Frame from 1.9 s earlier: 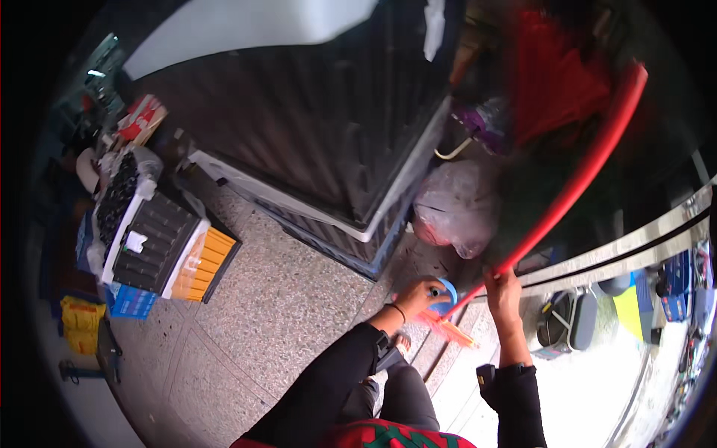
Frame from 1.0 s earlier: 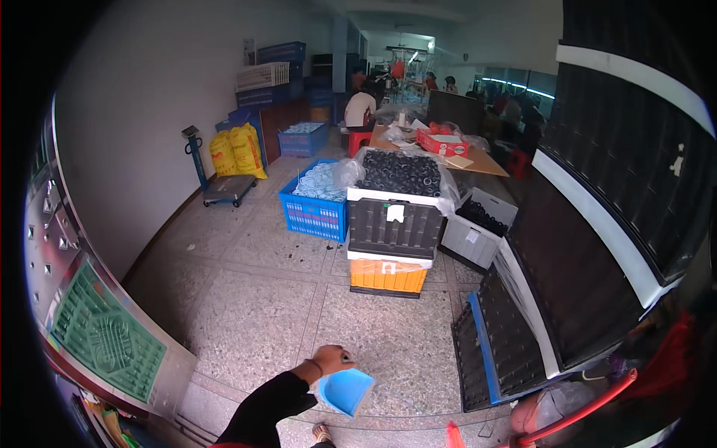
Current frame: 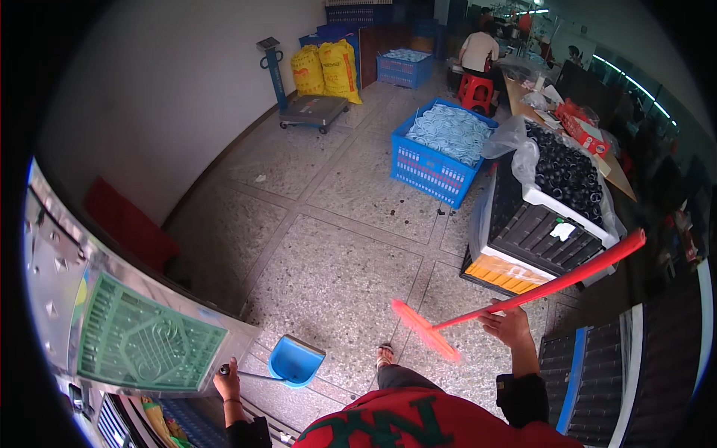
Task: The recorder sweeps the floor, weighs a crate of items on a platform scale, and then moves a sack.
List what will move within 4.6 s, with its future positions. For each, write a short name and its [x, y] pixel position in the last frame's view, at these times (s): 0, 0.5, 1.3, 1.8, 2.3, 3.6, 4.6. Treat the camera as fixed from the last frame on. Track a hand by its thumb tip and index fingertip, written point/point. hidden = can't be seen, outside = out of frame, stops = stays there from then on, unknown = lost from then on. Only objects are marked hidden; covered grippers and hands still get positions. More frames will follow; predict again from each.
red broom: [493, 308] [431, 203] [428, 208] [385, 194] [335, 160] [377, 118] [318, 116]
blue long-handled dustpan: [295, 362] [282, 265] [296, 188] [297, 180] [268, 169] [276, 135] [236, 148]
left hand: [235, 357]/[237, 370] [214, 259]/[215, 272] [239, 170]/[238, 177] [248, 162]/[245, 167] [232, 170]/[231, 174] [227, 127]/[226, 131] [198, 148]/[197, 155]
right hand: [508, 306]/[498, 305] [433, 202]/[433, 204] [419, 223]/[420, 225] [372, 217]/[378, 220] [332, 182]/[336, 184] [371, 131]/[373, 133] [319, 125]/[322, 126]

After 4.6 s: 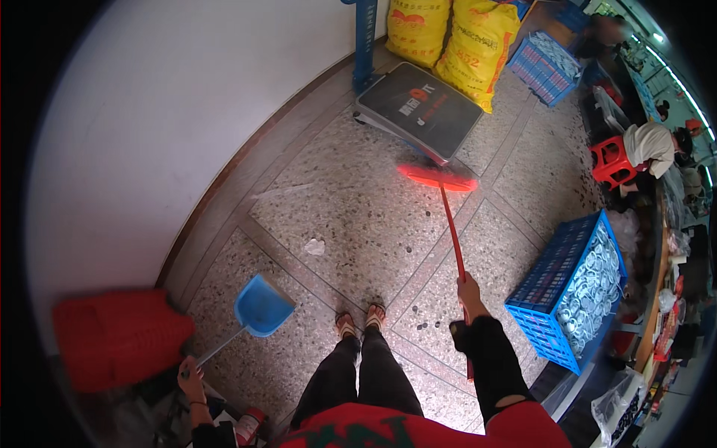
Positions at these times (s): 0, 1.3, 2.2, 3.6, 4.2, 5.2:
red broom: [455, 235] [271, 173] [336, 317] [279, 300] [353, 407] [347, 413]
blue long-handled dustpan: [263, 306] [216, 282] [202, 333] [181, 342] [210, 319] [306, 372]
left hand: [188, 358]/[190, 359] [160, 348]/[166, 352] [157, 374]/[163, 378] [141, 358]/[145, 362] [172, 322]/[172, 322] [288, 367]/[277, 362]
right hand: [458, 283]/[460, 282] [283, 199]/[289, 191] [390, 391]/[394, 374] [322, 359]/[325, 345] outside outside

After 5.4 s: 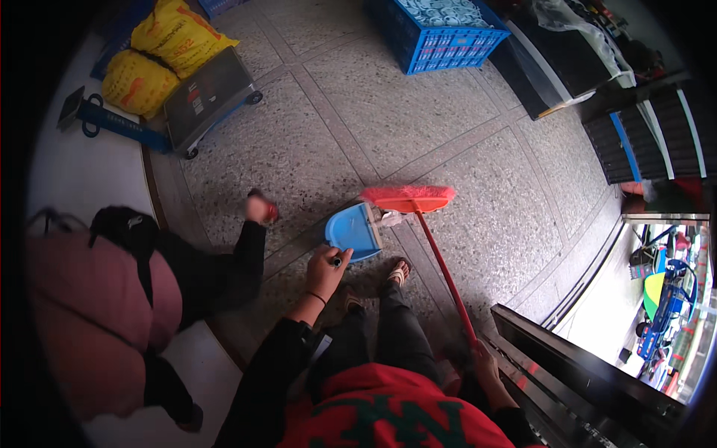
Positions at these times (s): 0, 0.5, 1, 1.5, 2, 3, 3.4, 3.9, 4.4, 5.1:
red broom: [441, 263] [483, 253] [421, 306] [462, 305] [377, 306] [407, 310] [421, 276] [417, 278] [400, 281] [385, 283]
blue long-handled dustpan: [353, 233] [381, 232] [367, 237] [349, 261] [336, 265] [327, 279] [309, 267] [294, 269] [288, 274] [290, 274]
crumpled white paper scrap: [390, 218] [408, 216] [375, 241] [340, 268] [327, 271] [319, 281] [302, 275] [288, 275] hidden hidden
left hand: [349, 251]/[338, 259] [377, 243]/[366, 251] [367, 259]/[357, 266] [344, 283]/[336, 287] [327, 285]/[321, 290] [294, 288]/[292, 293] [273, 299]/[263, 292] [272, 291]/[267, 283] [268, 290]/[267, 286] [273, 292]/[271, 289]
right hand: [474, 350]/[479, 339] [482, 310]/[485, 307] [455, 397]/[461, 379] [464, 367]/[465, 359] [451, 403]/[446, 392] [484, 395]/[482, 381] [484, 359]/[484, 346] [490, 367]/[493, 358] [524, 376]/[525, 369] [486, 349]/[489, 343]

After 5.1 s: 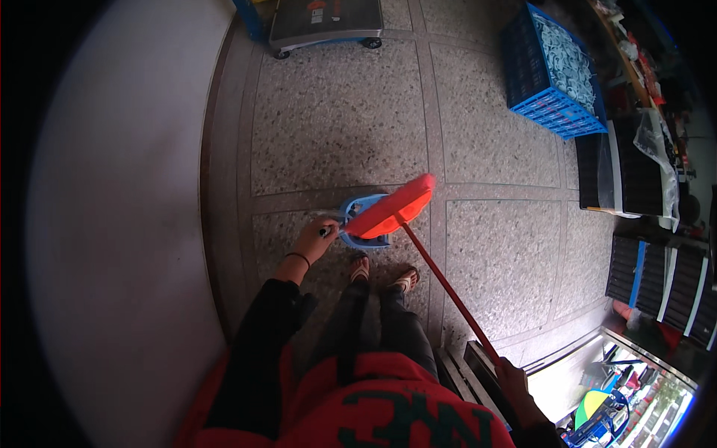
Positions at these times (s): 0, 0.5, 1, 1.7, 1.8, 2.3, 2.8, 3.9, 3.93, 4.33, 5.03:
red broom: [438, 274] [456, 280] [437, 266] [493, 202] [500, 205] [519, 216] [547, 224] [626, 182] [625, 181] [623, 163] [628, 159]
blue long-handled dustpan: [364, 221] [363, 221] [352, 202] [419, 132] [431, 128] [491, 136] [540, 149] [562, 164] [562, 165] [565, 170] [565, 170]
crumpled white paper scrap: hidden [354, 224] [377, 191] [413, 139] [426, 134] [486, 139] hidden [563, 168] stops
left hand: [336, 230]/[335, 225] [334, 229]/[334, 225] [322, 188]/[318, 189] [439, 87]/[428, 91] [462, 84]/[451, 88] [551, 93]/[543, 93] [603, 127]/[597, 125] [622, 160]/[619, 153] [622, 161]/[619, 153] [530, 103]/[525, 104] [548, 173]/[541, 169]
right hand: [499, 368]/[501, 364] [503, 382]/[505, 377] [493, 373]/[492, 371] [556, 309]/[555, 307] [562, 307]/[560, 304] [577, 291]/[573, 294] [602, 268]/[597, 272] [660, 175]/[660, 175] [659, 173]/[659, 173] [655, 156]/[655, 156] [654, 145]/[652, 136]

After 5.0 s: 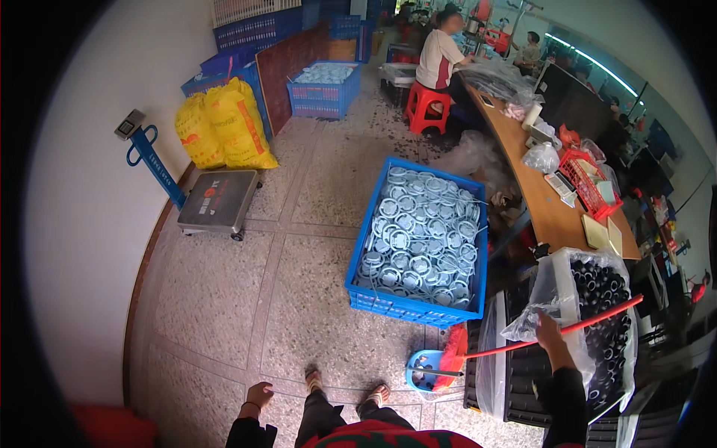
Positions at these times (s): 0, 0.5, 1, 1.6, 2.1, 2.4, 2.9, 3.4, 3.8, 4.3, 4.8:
red broom: [518, 346] [491, 348] stops
left hand: [272, 392]/[270, 386] [214, 395]/[216, 388] [190, 410]/[193, 407] [153, 312]/[157, 313] [122, 291]/[125, 294] [127, 281]/[129, 284] [125, 252]/[127, 255] [131, 225]/[133, 228] [128, 240]/[130, 242] [193, 198]/[195, 200] [270, 193]/[270, 196]
right hand: [541, 327]/[540, 311] [397, 201]/[400, 172] [349, 345]/[351, 344] [222, 219]/[224, 218] [201, 223]/[206, 220] [186, 202]/[187, 196] [190, 194]/[192, 192] [248, 140]/[250, 135] [185, 320]/[188, 323] [241, 283]/[247, 285] [296, 308]/[303, 317]

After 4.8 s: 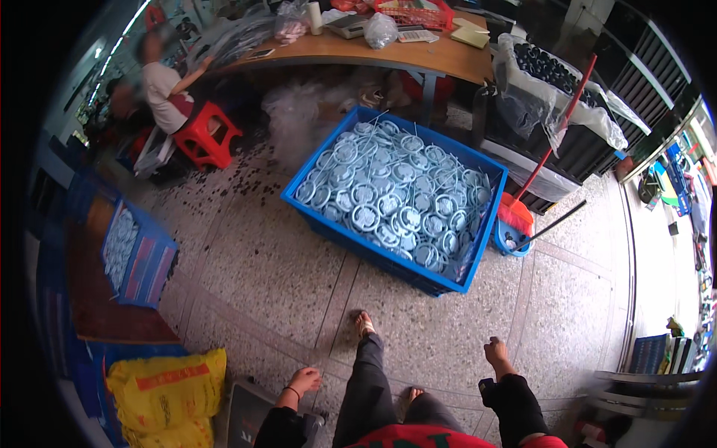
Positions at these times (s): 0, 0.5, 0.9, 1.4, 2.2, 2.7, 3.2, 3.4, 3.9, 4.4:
bunch of pale blue toy steering wheels: hidden [340, 181] [340, 181] [339, 184] [348, 183] [416, 166] [386, 187] [421, 186] [409, 181] [409, 181]
pale blue toy steering wheel with stem: hidden [426, 254] [426, 254] [426, 254] [423, 252] [407, 244] [419, 239] [449, 196] [441, 199] [441, 199]
left hand: [317, 372]/[319, 371] [330, 270]/[331, 268] [332, 248]/[332, 246] [346, 195]/[333, 172] [354, 188]/[344, 169] [430, 176]/[418, 148] [380, 194]/[373, 174] [415, 196]/[410, 179] [334, 187]/[323, 173] [380, 182]/[382, 175]
right hand: [485, 346]/[491, 339] [445, 267]/[456, 260] [461, 260]/[473, 257] [443, 284]/[459, 273] [429, 253]/[436, 242] [401, 255]/[399, 244] [435, 226]/[432, 226] [455, 185]/[453, 187] [416, 216]/[413, 213] [392, 202]/[395, 196]

